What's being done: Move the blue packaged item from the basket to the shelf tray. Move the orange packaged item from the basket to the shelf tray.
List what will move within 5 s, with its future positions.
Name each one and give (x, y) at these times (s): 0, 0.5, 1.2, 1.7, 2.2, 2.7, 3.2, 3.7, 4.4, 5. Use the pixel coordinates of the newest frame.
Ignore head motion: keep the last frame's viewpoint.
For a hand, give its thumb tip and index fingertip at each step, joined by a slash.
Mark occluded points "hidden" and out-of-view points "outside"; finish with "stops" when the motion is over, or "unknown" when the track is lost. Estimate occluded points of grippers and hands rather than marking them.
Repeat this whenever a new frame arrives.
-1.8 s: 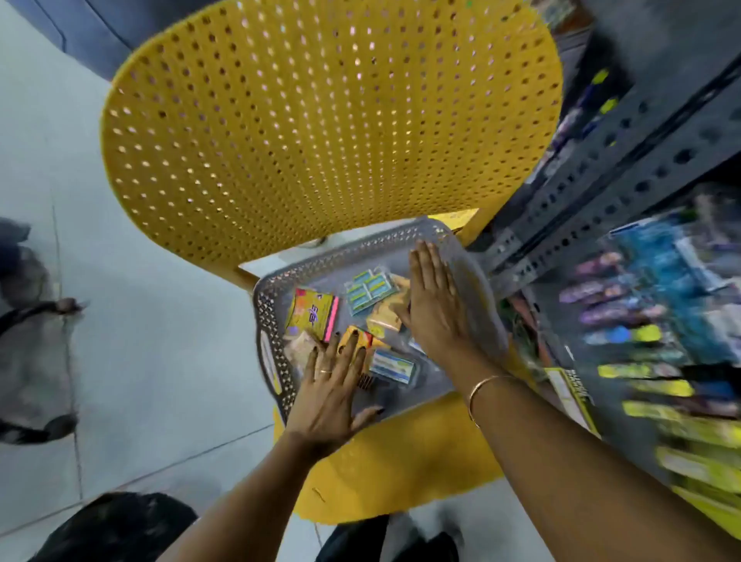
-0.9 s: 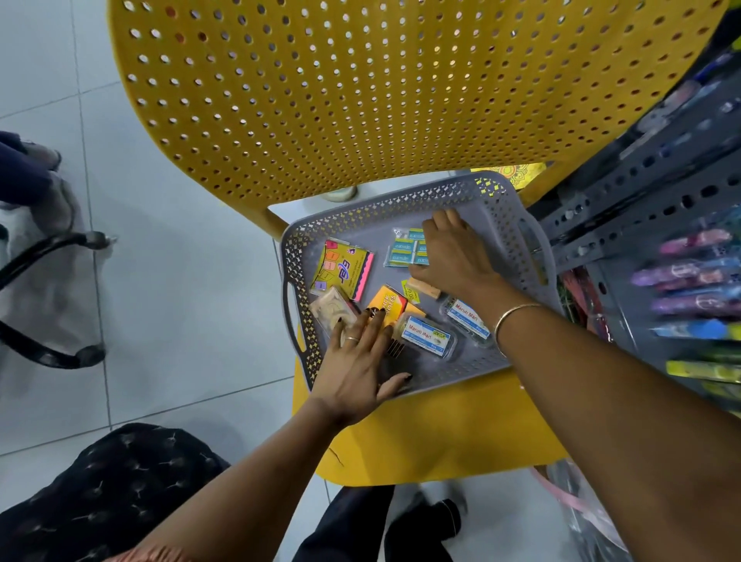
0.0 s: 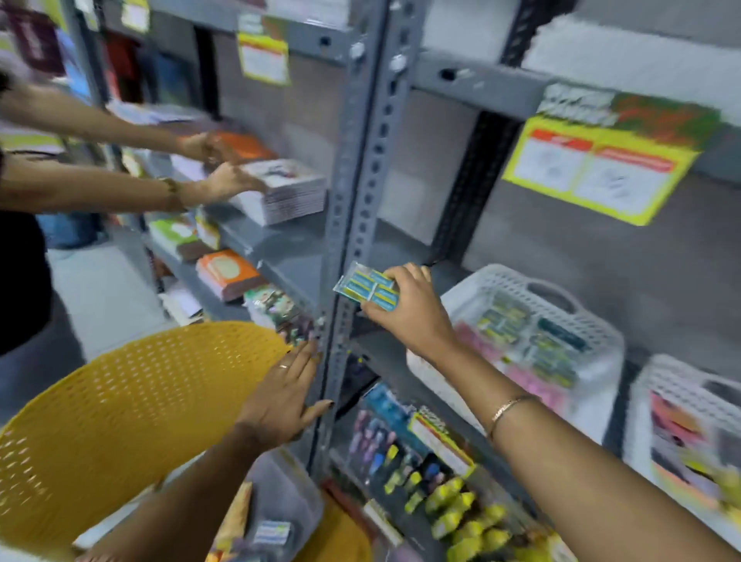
blue and green eraser pack: (368, 286) (530, 341) (547, 358) (546, 356) (547, 363) stops
orange biscuit-shaped eraser pack: (237, 512) (237, 512) (237, 512) (237, 512) (237, 512) (237, 512) (232, 518) (230, 508) (278, 340) (497, 321)
left hand: (334, 387)/(311, 359) (408, 382)/(390, 339) (415, 383)/(398, 346) (417, 379)/(399, 346) (366, 397)/(363, 361) outside outside outside (279, 470)/(268, 419) (404, 403)/(396, 344)
right hand: (361, 307)/(380, 286) (522, 355)/(544, 337) (543, 377)/(560, 366) (544, 374)/(554, 352) (392, 294)/(392, 299) (261, 469)/(245, 457) (243, 499)/(223, 496) (250, 495)/(232, 477) (282, 362)/(290, 333) (495, 336)/(511, 323)

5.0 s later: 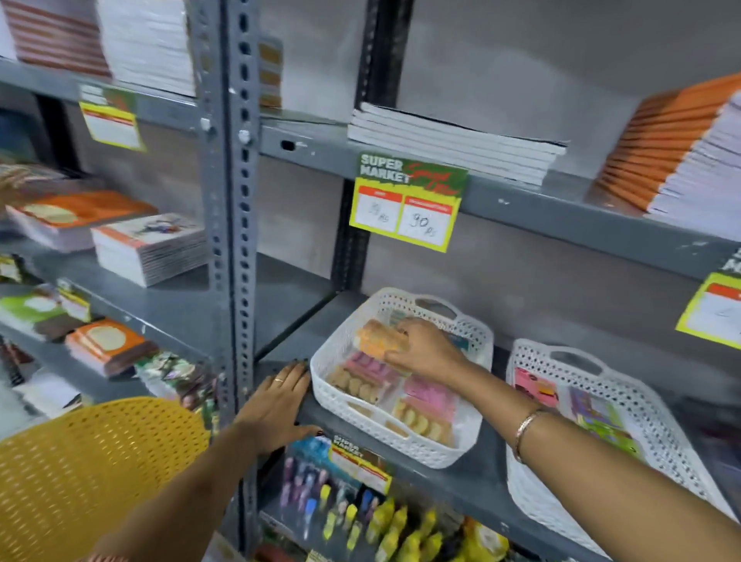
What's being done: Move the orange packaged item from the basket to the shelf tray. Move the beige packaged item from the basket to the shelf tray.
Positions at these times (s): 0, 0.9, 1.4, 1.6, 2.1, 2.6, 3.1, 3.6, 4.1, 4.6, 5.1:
orange biscuit-shaped eraser pack: (381, 341) (350, 372) (359, 377) stops
beige cookie-shaped eraser pack: outside outside outside outside outside outside outside (235, 401) (413, 371) (421, 413) (417, 410)
left hand: (318, 439)/(303, 382) (321, 425)/(311, 364) (218, 497)/(207, 457) outside outside outside outside (206, 453)/(186, 411) (315, 430)/(299, 394) (328, 423)/(310, 385) (328, 420)/(311, 381)
right hand: (382, 354)/(396, 340) (348, 384)/(358, 352) (250, 374)/(246, 366) (163, 479)/(160, 465) outside outside outside (230, 431)/(250, 398) (400, 390)/(416, 367) (422, 434)/(431, 406) (405, 428)/(431, 411)

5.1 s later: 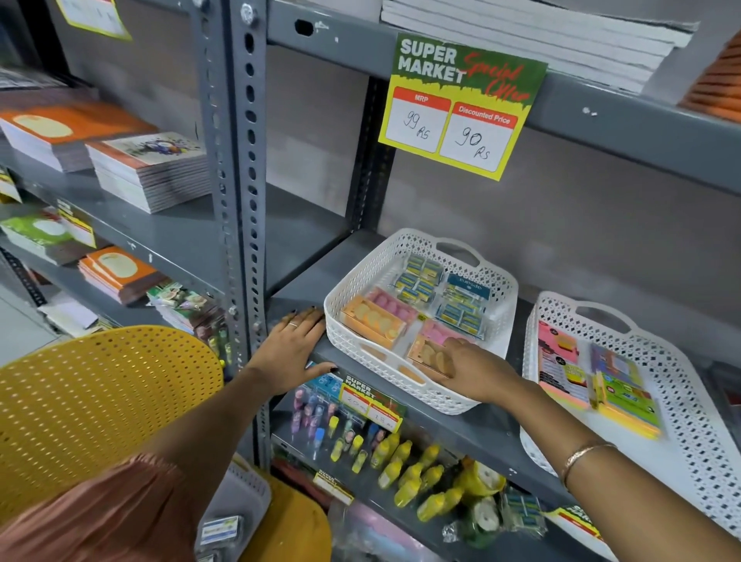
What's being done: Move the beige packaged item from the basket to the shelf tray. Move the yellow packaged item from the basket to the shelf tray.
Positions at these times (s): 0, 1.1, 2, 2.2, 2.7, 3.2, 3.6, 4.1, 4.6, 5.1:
yellow-orange sticky note pack: outside outside outside outside (163, 392) (475, 286) (629, 398) (589, 436) (585, 438) (604, 450)
left hand: (340, 360)/(323, 321) outside outside outside (175, 470)/(155, 423) (424, 366)/(403, 311) (567, 450)/(560, 388) (566, 456)/(557, 407) (571, 459)/(558, 409) (568, 464)/(564, 403)
right hand: (419, 374)/(445, 359) (158, 553)/(159, 512) outside outside/(109, 553) (163, 426)/(171, 357) (460, 314)/(478, 262) (587, 417)/(608, 371) (563, 453)/(570, 405) (560, 456)/(558, 403) (573, 417)/(580, 375)

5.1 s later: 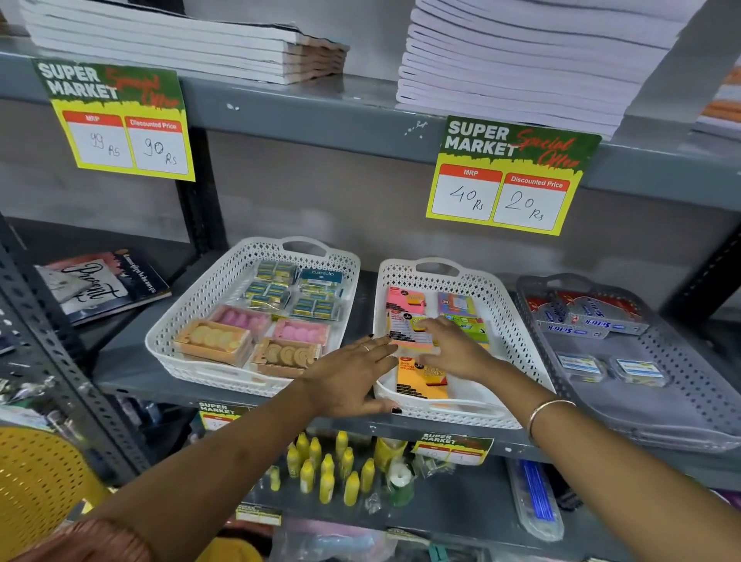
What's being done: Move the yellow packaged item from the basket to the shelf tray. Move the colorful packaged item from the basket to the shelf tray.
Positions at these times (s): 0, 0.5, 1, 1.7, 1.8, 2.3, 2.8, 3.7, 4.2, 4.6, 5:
colorful sticky note pack: outside outside outside outside outside outside outside (382, 266) (490, 346) (488, 386) (479, 380)
left hand: (400, 402)/(400, 352) (189, 402)/(164, 362) outside outside outside outside outside (357, 387)/(340, 344) (449, 392)/(423, 357) (448, 390)/(418, 369) (458, 395)/(427, 362)
right hand: (415, 360)/(416, 323) (273, 313)/(258, 285) outside outside outside outside outside (398, 297)/(398, 252) (491, 372)/(477, 317) (506, 397)/(461, 354) (479, 403)/(489, 373)

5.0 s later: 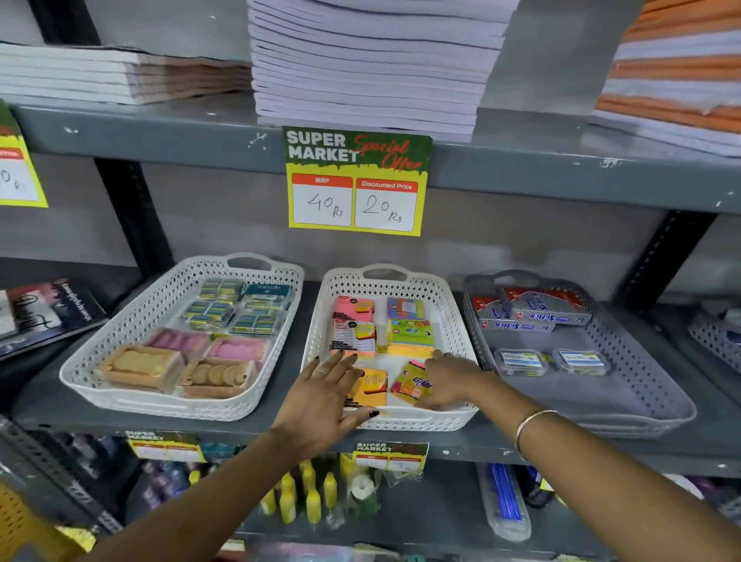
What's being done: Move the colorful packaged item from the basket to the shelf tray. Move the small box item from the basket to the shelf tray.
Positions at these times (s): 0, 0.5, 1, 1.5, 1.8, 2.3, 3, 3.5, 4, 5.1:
small clear box with blue label: outside outside outside outside outside outside outside outside (233, 302) (578, 385)
left hand: (378, 401)/(361, 369) (376, 402)/(361, 362) (375, 405)/(363, 358) (240, 416)/(226, 393) outside outside outside outside (148, 442)/(152, 388) (574, 434)/(558, 387)
right hand: (418, 406)/(431, 375) (423, 407)/(418, 365) (407, 383)/(400, 333) (263, 297)/(250, 285) outside outside outside outside (209, 324)/(227, 300) (590, 401)/(570, 371)

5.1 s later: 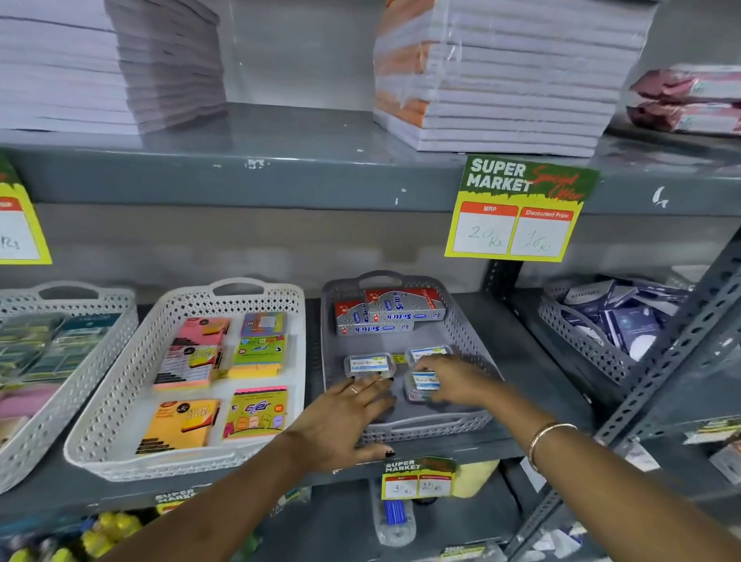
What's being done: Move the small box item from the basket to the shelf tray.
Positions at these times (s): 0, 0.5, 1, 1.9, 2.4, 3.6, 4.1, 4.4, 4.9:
small clear box with blue label: (424, 384) (400, 397) (394, 398) hidden hidden hidden hidden hidden hidden
small clear box with blue label: outside outside outside outside outside outside outside outside (168, 344)
left hand: (392, 442)/(390, 392) (391, 443)/(383, 401) (392, 441)/(385, 393) outside outside outside outside outside (2, 437)/(28, 383)
right hand: (428, 400)/(415, 370) (411, 414)/(394, 382) (403, 416)/(391, 384) (68, 388)/(61, 351) outside outside outside outside (165, 366)/(172, 327)

